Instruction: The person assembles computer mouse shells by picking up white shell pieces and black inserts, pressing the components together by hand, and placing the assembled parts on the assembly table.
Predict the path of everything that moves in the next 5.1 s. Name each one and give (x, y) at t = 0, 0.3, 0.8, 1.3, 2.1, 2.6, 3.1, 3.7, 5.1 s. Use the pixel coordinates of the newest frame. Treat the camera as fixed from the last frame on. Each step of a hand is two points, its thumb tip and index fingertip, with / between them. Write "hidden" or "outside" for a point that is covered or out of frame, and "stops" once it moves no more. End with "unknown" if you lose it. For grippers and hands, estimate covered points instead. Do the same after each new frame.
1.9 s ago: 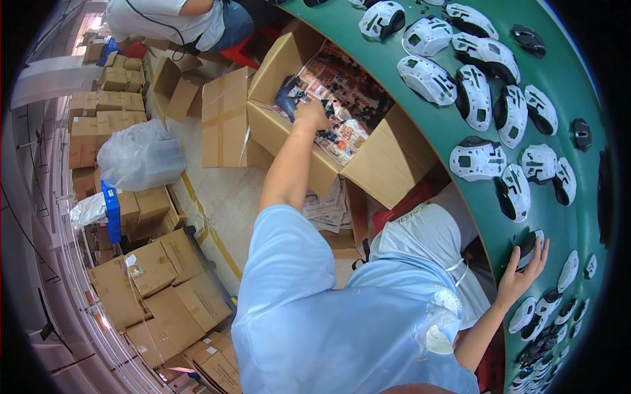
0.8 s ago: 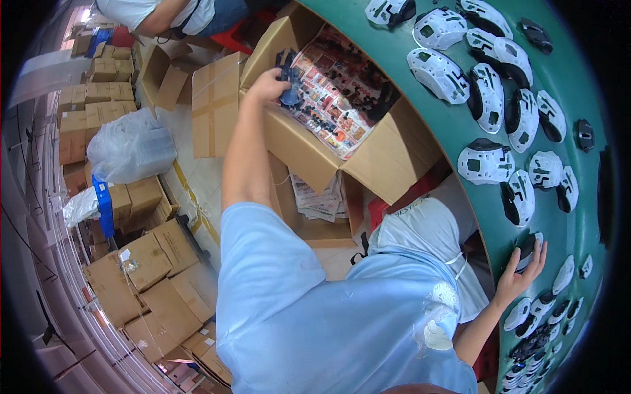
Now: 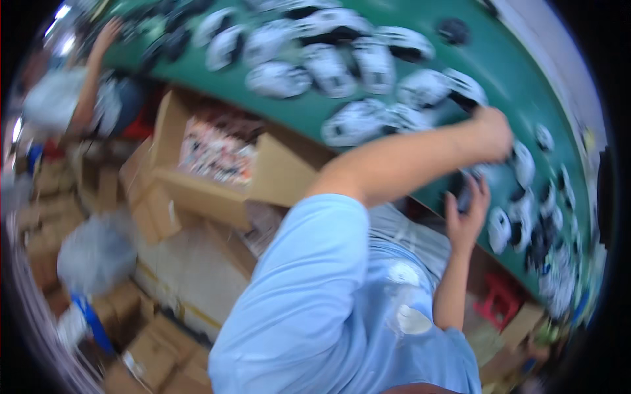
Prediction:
bunch of black mouse covers: (505, 153) (487, 143) stops
white mouse shell: (463, 190) (463, 190) (463, 190) (463, 190) (471, 182) (468, 191) (472, 194) (497, 189) (477, 188)
black mouse top cover: hidden hidden hidden (309, 183) (451, 190) (452, 198) (462, 175) (488, 190) (466, 179)
left hand: (493, 150)/(491, 141) (315, 117)/(318, 112) (267, 133)/(267, 130) (297, 187)/(304, 172) (445, 189)/(449, 168) (445, 192)/(449, 166) (452, 188)/(451, 154) (486, 193)/(485, 155) (479, 166)/(492, 148)
right hand: (451, 194)/(468, 175) (464, 191)/(477, 172) (467, 183)/(479, 164) (423, 228)/(438, 181) (476, 204)/(471, 186) (480, 199)/(475, 188) (488, 210)/(495, 178) (494, 208)/(502, 181) (474, 211)/(477, 194)

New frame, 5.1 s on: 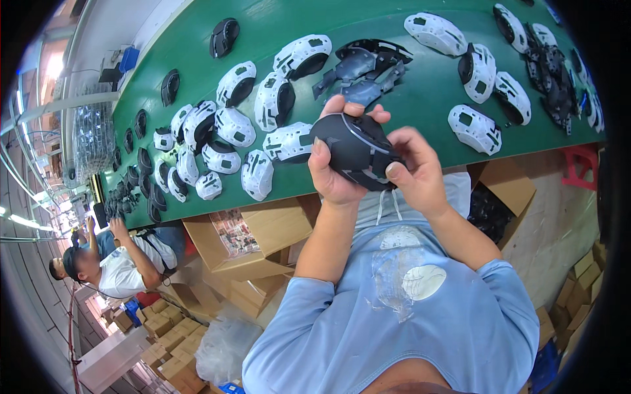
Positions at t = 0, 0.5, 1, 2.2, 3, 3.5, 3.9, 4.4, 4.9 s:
white mouse shell: (356, 151) (361, 146) (352, 143) (314, 23) (274, 6) stops
black mouse top cover: (353, 144) (359, 140) (352, 138) (314, 20) (274, 4) stops
white mouse shell: outside outside outside outside outside outside (411, 107) (355, 142) (365, 148)
black side insert: hidden hidden hidden hidden (537, 75) (545, 86) (449, 110) (371, 144) (383, 134)
left hand: (319, 146)/(342, 93) (332, 142)/(350, 102) (321, 144)/(332, 103) outside/(303, 8) outside outside (395, 109)/(394, 74) (319, 116)/(357, 102) (333, 123)/(343, 122)
right hand: (386, 166)/(393, 135) (378, 174)/(380, 145) (371, 179)/(364, 151) (442, 137)/(436, 99) (533, 78)/(537, 73) (549, 76)/(545, 76) (466, 123)/(454, 110) (392, 157)/(384, 130) (384, 152)/(387, 123)

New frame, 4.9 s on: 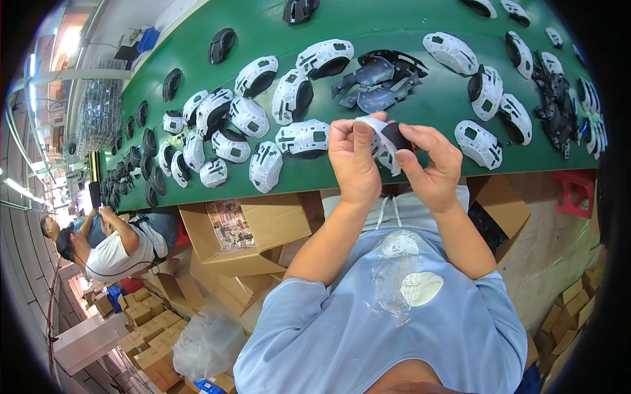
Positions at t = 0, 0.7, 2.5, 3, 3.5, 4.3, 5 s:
white mouse shell: (383, 144) (385, 165) (365, 152) (319, 152) (353, 133) (366, 138) (367, 139)
black side insert: (396, 137) (390, 150) (375, 135) hidden hidden hidden hidden
black mouse top cover: (380, 98) (380, 98) (380, 98) (373, 99) (362, 129) (370, 133) (367, 133)
left hand: (351, 121)/(358, 122) (360, 145)/(372, 141) (340, 139)/(337, 122) (281, 146)/(317, 110) (326, 144)/(347, 91) (369, 156)/(358, 96) (335, 126)/(366, 92)
right hand: (395, 153)/(401, 126) (400, 164)/(397, 138) (388, 142)/(387, 130) (389, 114)/(384, 99) (381, 118)/(368, 101) (382, 157)/(375, 124) (385, 163)/(379, 144)

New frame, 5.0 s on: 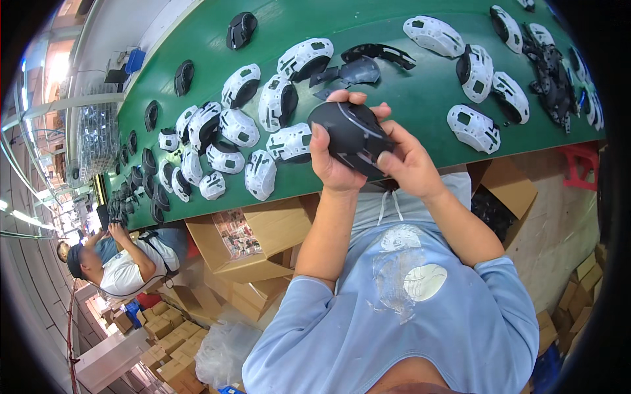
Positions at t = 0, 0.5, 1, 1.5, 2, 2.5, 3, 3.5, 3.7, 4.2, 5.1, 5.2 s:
white mouse shell: (352, 139) (363, 145) (360, 129) outside (279, 14) stops
black mouse top cover: (352, 133) (364, 140) (367, 122) (301, 0) (279, 13) stops
white mouse shell: outside outside outside outside outside outside (320, 134) (335, 149) (340, 150) (333, 159) (344, 158) (348, 161)
black side insert: hidden hidden hidden hidden (537, 87) (550, 98) (459, 120) (378, 147) (378, 144) (384, 130) (376, 148) (376, 145)
left hand: (315, 131)/(345, 91) (352, 155)/(357, 126) (335, 117)/(336, 112) outside (408, 3)/outside outside (361, 93)/(371, 62) (315, 121)/(344, 109) (336, 115)/(354, 112) (363, 121)/(353, 111) (348, 149)/(338, 134) (353, 151)/(340, 138)
right hand: (375, 161)/(368, 141) (366, 166)/(368, 128) (365, 147)/(365, 110) (548, 81)/(551, 75) (542, 83)/(548, 79) (560, 77)/(560, 66) (470, 119)/(467, 95) (386, 141)/(372, 120) (385, 134)/(367, 120) (392, 131)/(378, 108) (374, 159)/(365, 128) (379, 153)/(364, 126)

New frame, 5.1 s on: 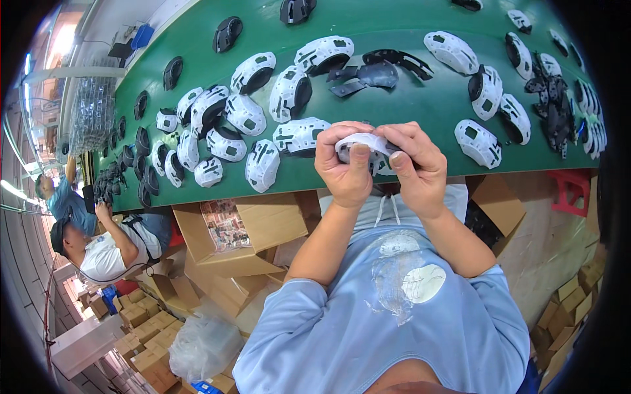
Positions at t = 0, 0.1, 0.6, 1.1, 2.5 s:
white mouse shell: (367, 152) (370, 155) (365, 155) (379, 153) (341, 160)
black side insert: (390, 148) (391, 146) (385, 144) (403, 133) (353, 137)
left hand: (363, 145)/(353, 131) (368, 148)/(355, 134) (366, 141)/(358, 133) (373, 142)/(373, 116) (311, 158)/(330, 129)
right hand: (388, 159)/(382, 128) (393, 153)/(382, 125) (388, 149)/(381, 118) (392, 132)/(390, 119) (365, 145)/(366, 139)

